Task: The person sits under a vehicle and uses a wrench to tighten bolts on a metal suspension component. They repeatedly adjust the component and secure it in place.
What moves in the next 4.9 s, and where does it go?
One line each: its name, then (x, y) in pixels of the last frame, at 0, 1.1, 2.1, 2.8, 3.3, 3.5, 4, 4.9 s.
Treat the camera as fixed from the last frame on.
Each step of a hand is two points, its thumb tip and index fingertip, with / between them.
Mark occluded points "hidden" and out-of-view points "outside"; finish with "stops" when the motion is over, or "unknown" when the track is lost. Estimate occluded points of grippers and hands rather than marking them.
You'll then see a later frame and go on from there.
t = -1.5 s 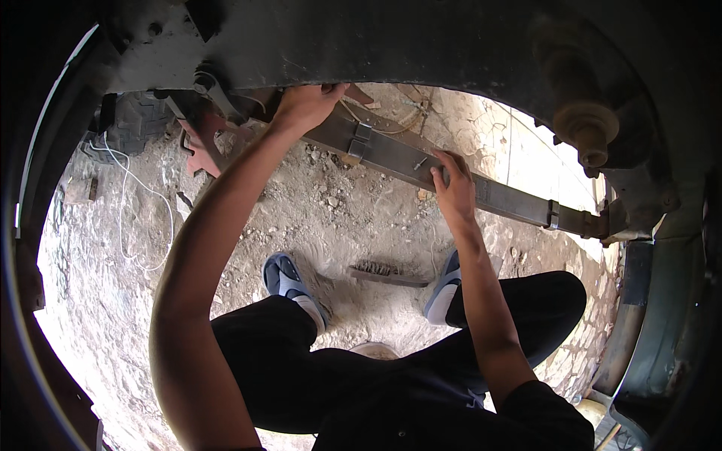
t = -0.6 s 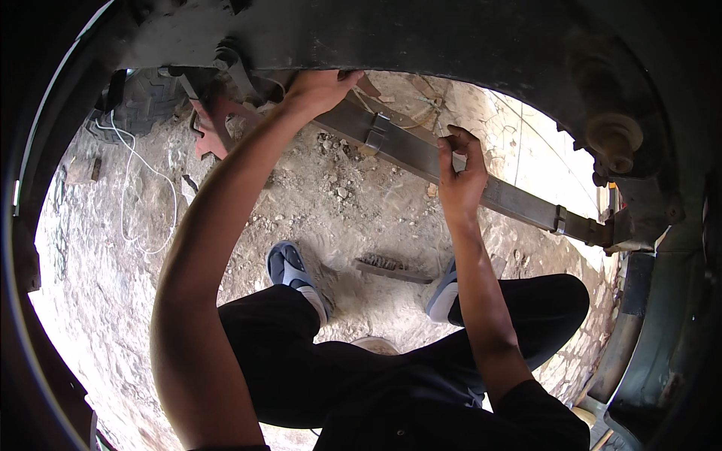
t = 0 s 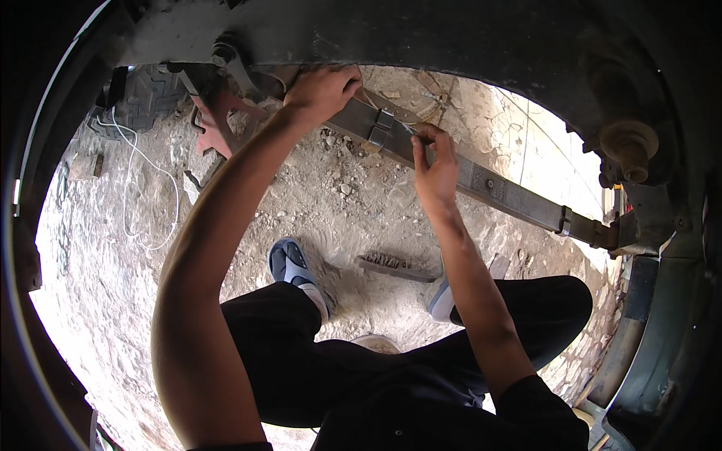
piece of sandpaper: (420, 135) (447, 116) (404, 143) (401, 144) (378, 148) (371, 148) (401, 147) (380, 139)
left hand: (360, 84)/(355, 76) (395, 102)/(391, 88) (386, 82)/(377, 78) (355, 76)/(353, 62) (354, 71)/(356, 59) (360, 76)/(362, 59) (359, 87)/(361, 82) (351, 89)/(350, 77)
right hand: (418, 138)/(422, 131) (433, 112)/(461, 91) (413, 155)/(413, 132) (387, 171)/(401, 131) (389, 170)/(386, 138) (365, 175)/(372, 134) (397, 153)/(400, 130) (365, 149)/(381, 116)

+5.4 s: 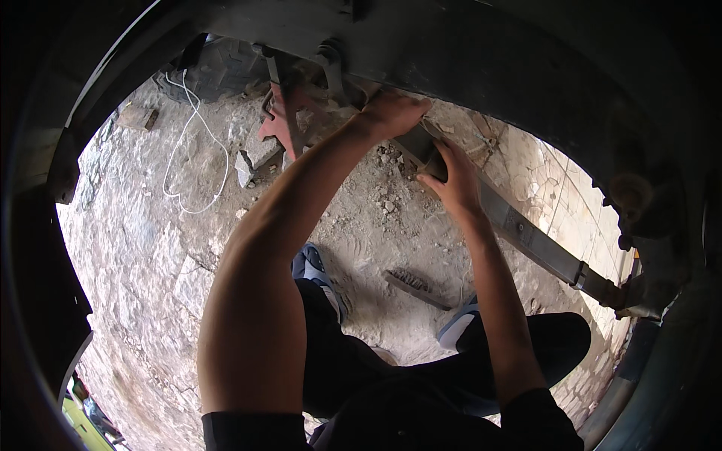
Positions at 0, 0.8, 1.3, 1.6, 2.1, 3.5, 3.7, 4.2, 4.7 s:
piece of sandpaper: (433, 166) (433, 169) (432, 166) (425, 162) (428, 162) (419, 159) (422, 159) (426, 159) (420, 163)
left hand: (419, 117)/(419, 107) (417, 118)/(421, 112) (416, 114)/(419, 110) (418, 114)/(421, 107) (422, 117)/(423, 107) (418, 114)/(420, 105) (426, 126)/(426, 115) (421, 171)/(420, 166) (422, 160)/(420, 155)

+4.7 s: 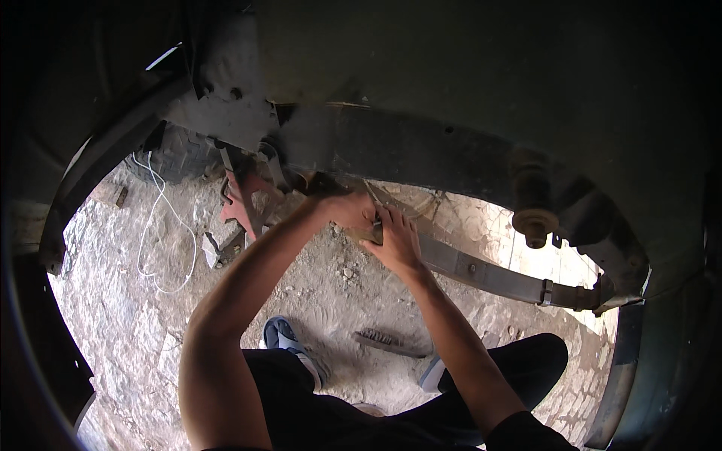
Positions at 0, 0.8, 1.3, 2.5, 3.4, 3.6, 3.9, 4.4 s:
left hand: (368, 226)/(367, 222) (358, 188)/(359, 178) stops

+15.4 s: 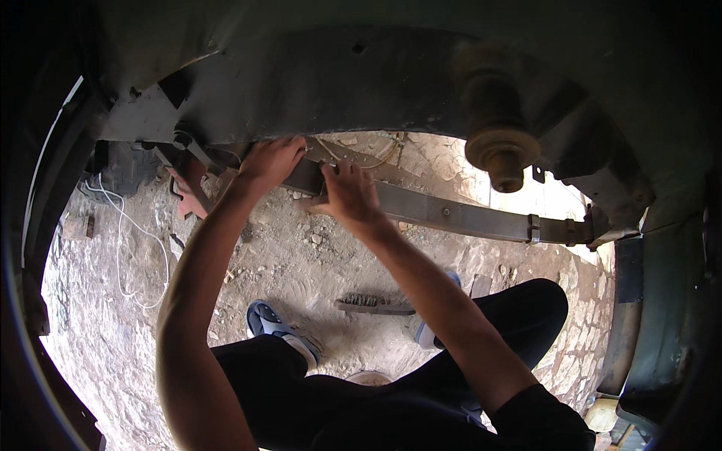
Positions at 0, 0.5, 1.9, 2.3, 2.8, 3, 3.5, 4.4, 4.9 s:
piece of sandpaper: (315, 202) (348, 174) (363, 193) (351, 190) (354, 189) (353, 187) (351, 192) (352, 189) (367, 188)
right hand: (306, 207)/(330, 165) (360, 181)/(349, 163) (354, 210)/(354, 186) (342, 210)/(353, 176) (333, 219)/(351, 174) (333, 218)/(351, 173) (336, 225)/(350, 180) (338, 218)/(353, 174) (346, 216)/(362, 173)

